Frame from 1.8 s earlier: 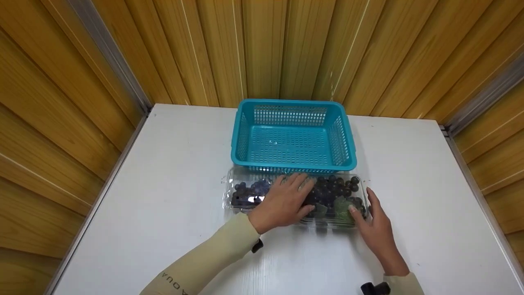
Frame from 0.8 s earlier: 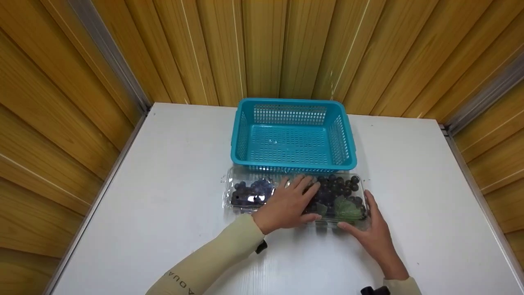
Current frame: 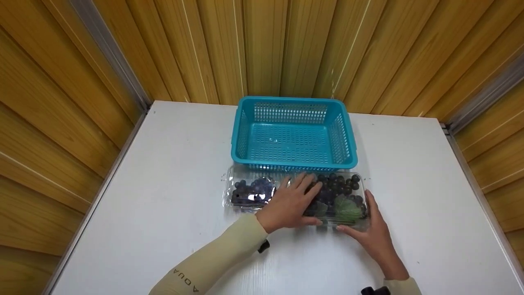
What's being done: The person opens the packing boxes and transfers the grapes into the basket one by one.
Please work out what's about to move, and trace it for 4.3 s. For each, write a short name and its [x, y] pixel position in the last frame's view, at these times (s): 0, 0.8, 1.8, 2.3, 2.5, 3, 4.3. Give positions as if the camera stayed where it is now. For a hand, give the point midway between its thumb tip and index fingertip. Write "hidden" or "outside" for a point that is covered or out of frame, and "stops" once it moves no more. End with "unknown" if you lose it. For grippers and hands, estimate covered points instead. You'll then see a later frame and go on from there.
bunch of black grapes with green leaves: [332, 198] [332, 198] [332, 198] [332, 198] [332, 198] [334, 203] [335, 209]

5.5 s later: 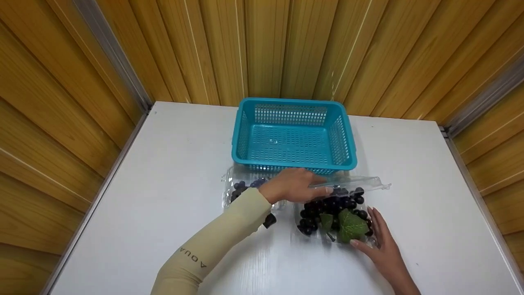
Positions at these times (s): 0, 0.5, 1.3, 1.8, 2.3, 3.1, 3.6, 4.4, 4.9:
left hand: [336, 189] [336, 187] [336, 182] [336, 173] [338, 169] [340, 161] [340, 159] [335, 158] [334, 153]

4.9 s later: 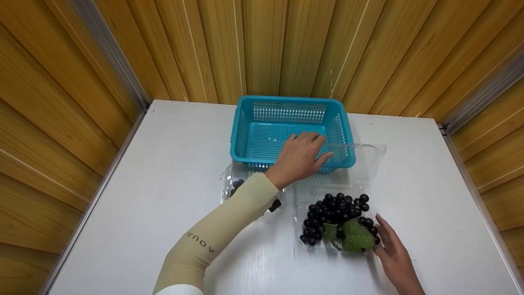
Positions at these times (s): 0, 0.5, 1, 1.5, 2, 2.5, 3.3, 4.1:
left hand: [333, 151] [339, 151] [350, 157] [355, 169] [356, 175] [356, 182] [354, 191] [353, 210]
right hand: [380, 232] [386, 231] [386, 225] [385, 222] [384, 220] stops

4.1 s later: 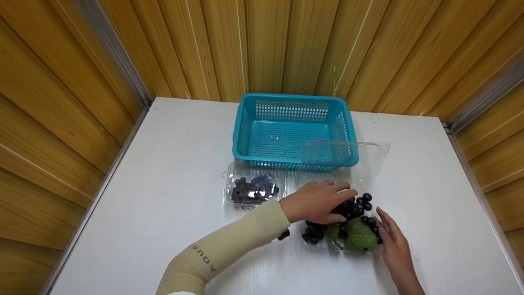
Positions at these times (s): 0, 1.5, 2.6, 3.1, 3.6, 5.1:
left hand: [356, 209] [354, 223] [351, 222] [352, 224] [358, 225] [358, 218]

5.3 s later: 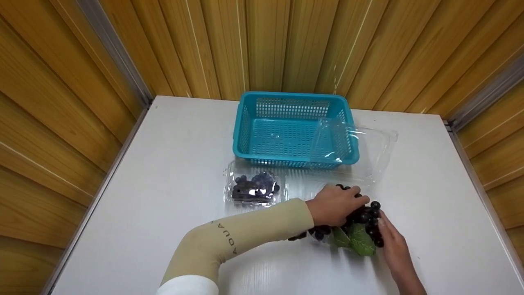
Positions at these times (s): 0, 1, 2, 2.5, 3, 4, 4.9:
clear plastic clamshell box: [344, 192] [342, 199] [340, 204] [341, 212] stops
bunch of black grapes with green leaves: [350, 219] [353, 218] [350, 205] [347, 202] [342, 196] [330, 184] [320, 177]
left hand: [360, 213] [363, 211] [359, 195] [356, 192] [352, 186] [337, 174] [324, 164]
right hand: [385, 215] [390, 219] [386, 217] [389, 214] [391, 208] [380, 198] [367, 193]

